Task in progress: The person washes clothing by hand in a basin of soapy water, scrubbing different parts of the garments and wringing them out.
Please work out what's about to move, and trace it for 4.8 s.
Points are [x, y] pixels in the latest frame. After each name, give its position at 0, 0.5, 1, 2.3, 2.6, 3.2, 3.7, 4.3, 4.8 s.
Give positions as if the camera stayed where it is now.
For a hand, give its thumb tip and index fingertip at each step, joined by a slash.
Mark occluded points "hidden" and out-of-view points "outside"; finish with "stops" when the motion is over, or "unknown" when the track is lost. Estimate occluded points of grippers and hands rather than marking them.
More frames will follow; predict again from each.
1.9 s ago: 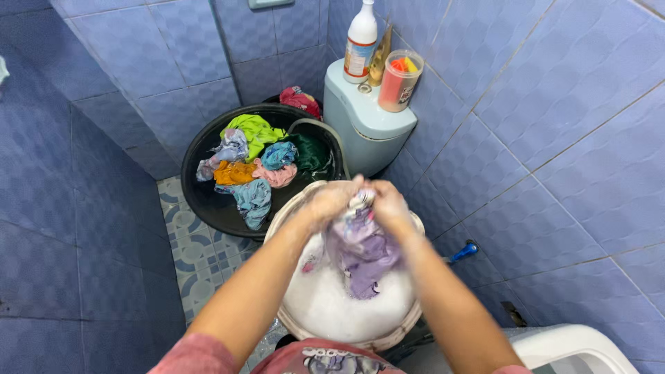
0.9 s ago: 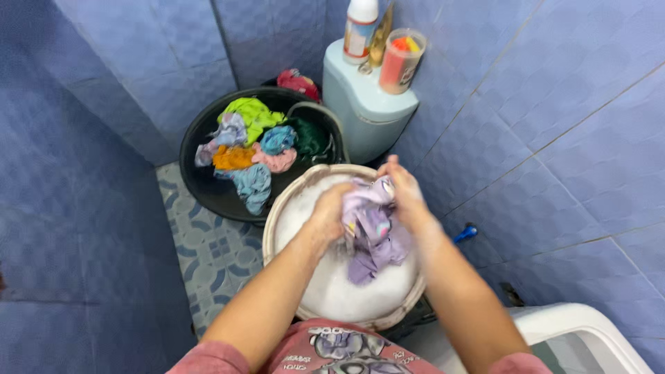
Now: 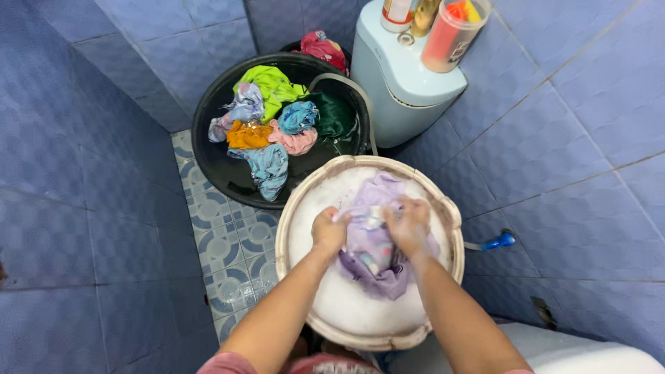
lavender printed garment: [374, 239] [372, 265] [376, 277] [365, 278] [368, 275] [360, 259] [361, 262] [359, 275] [357, 283]
left hand: [348, 219]/[341, 225] [344, 244]/[346, 243] [340, 259]/[340, 261] [335, 265]/[339, 272] [336, 259]/[341, 267] [325, 220]/[337, 226] [311, 260]/[310, 260] [310, 252]/[306, 240] [299, 251]/[301, 247]
right hand: [383, 215]/[399, 201] [358, 237]/[373, 211] [370, 231]/[382, 216] [389, 231]/[392, 234] [388, 241]/[389, 244] [376, 242]/[369, 244] [375, 202]/[378, 195] [333, 235]/[335, 224] [337, 252]/[337, 243]

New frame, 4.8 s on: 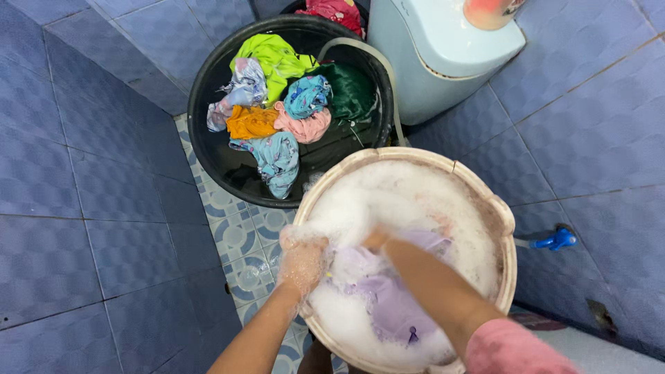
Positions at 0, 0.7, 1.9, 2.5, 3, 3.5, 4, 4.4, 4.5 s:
lavender printed garment: [390, 286] [391, 290] [413, 286] [421, 309] [426, 308] [412, 313] [424, 306] [442, 278] [442, 289]
left hand: [323, 254]/[324, 248] [359, 247]/[362, 234] [396, 214]/[411, 210] [424, 214]/[447, 220] [432, 259]/[428, 257] [426, 211]/[440, 214] [456, 254]/[446, 231] [430, 230]/[426, 228] [452, 212]/[451, 207]
right hand: [364, 247]/[363, 235] [402, 229]/[410, 217] [374, 248]/[379, 228] [402, 246]/[408, 219] [431, 153]/[426, 159] [429, 218]/[422, 209] [435, 178]/[440, 186] [467, 183]/[478, 177] [452, 205]/[439, 196]

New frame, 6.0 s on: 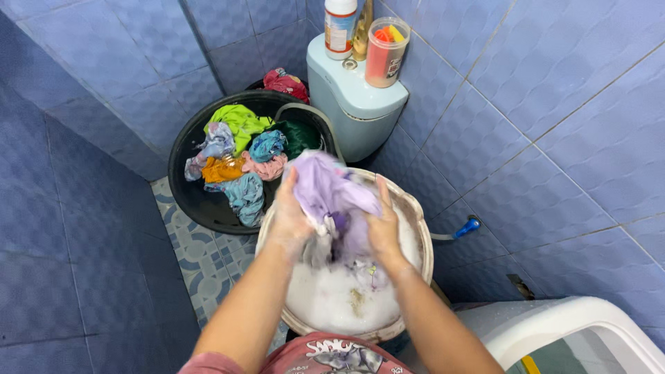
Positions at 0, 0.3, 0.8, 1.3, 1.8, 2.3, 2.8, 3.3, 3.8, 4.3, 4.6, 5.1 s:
lavender printed garment: [335, 206] [341, 230] [343, 235] [347, 224] [347, 231] [342, 237] [336, 246] [341, 265] [336, 262] [328, 238] [326, 233] [320, 234]
left hand: [313, 167]/[329, 168] [333, 187]/[347, 189] [343, 220]/[326, 203] [343, 176]/[355, 183] [349, 202]/[352, 208] [327, 186]/[339, 191] [352, 210]/[346, 203] [328, 193]/[346, 194] [334, 204]/[343, 206] [307, 198]/[321, 198] [281, 184]/[309, 187] [281, 182]/[308, 184]
right hand: [356, 208]/[373, 180] [317, 212]/[331, 198] [369, 208]/[362, 196] [371, 193]/[366, 178] [375, 172]/[383, 181] [348, 210]/[350, 196] [355, 179]/[358, 179] [302, 213]/[311, 203] [322, 200]/[326, 204] [368, 202]/[366, 190] [372, 194]/[365, 205] [347, 226]/[356, 219]

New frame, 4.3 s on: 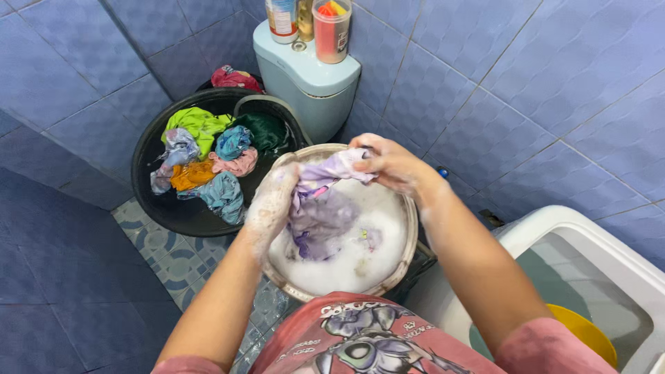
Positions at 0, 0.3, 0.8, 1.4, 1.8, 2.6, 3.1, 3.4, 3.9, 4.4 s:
lavender printed garment: [324, 203] [321, 199] [315, 201] [324, 240] [329, 206] [344, 191] [371, 184] [347, 188] [338, 237] [342, 229]
left hand: [297, 168]/[310, 169] [270, 161]/[295, 161] [268, 160]/[294, 158] [317, 183]/[327, 184] [325, 195]/[335, 178] [343, 158]/[350, 161] [334, 151]/[359, 151] [317, 150]/[335, 148] [323, 146]/[334, 144] [327, 148]/[341, 148]
right hand: [354, 161]/[349, 152] [356, 152]/[351, 165] [339, 186]/[346, 180] [309, 193]/[308, 188] [332, 139]/[333, 151] [383, 145]/[375, 157] [409, 148]/[390, 162] [368, 148]/[366, 156] [324, 143]/[335, 151] [333, 133]/[341, 147]

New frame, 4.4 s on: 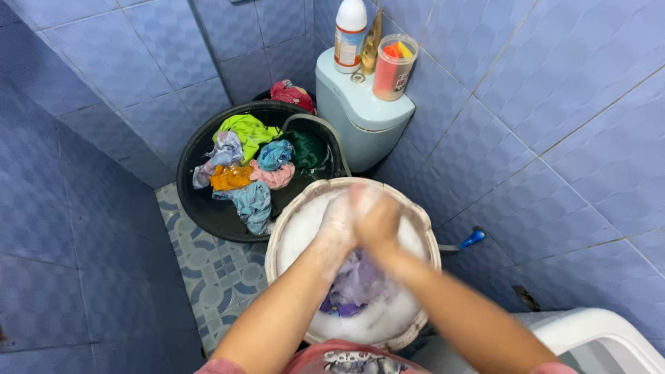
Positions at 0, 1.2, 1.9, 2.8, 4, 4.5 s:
lavender printed garment: [353, 275] [363, 238] [361, 244] [354, 263] [356, 258] [356, 255]
left hand: [357, 189]/[370, 192] [361, 166]/[370, 191] [348, 171]/[370, 196] [353, 179]/[368, 189] [361, 186]/[368, 192] [360, 184]/[363, 188]
right hand: [365, 175]/[371, 190] [394, 187]/[391, 197] [389, 197]/[388, 207] [359, 160]/[368, 181] [354, 172]/[362, 185] [361, 161]/[366, 179]

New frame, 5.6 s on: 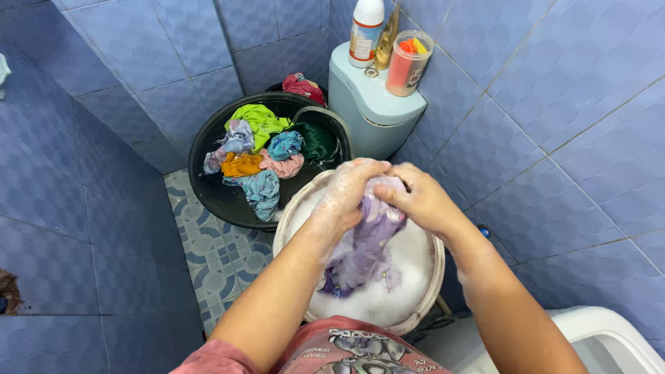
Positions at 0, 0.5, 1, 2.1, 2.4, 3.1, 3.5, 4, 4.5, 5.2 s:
lavender printed garment: [369, 231] [367, 256] [352, 248] [341, 247] [341, 237] [352, 226] [360, 244] [359, 263] [369, 228] [367, 244]
left hand: [381, 163]/[383, 166] [372, 179]/[378, 181] [363, 208]/[357, 211] [332, 274]/[325, 259] [328, 271]/[317, 263] [349, 203]/[357, 208] [354, 203]/[360, 208] [362, 206]/[366, 206] [377, 188]/[385, 190] [403, 183]/[402, 192]
right hand: [379, 192]/[380, 195] [371, 176]/[375, 180] [363, 197]/[372, 201] [339, 281]/[347, 270] [349, 273]/[354, 272] [344, 204]/[352, 208] [361, 193]/[365, 202] [363, 194]/[368, 206] [385, 179]/[378, 189] [390, 212]/[389, 210]

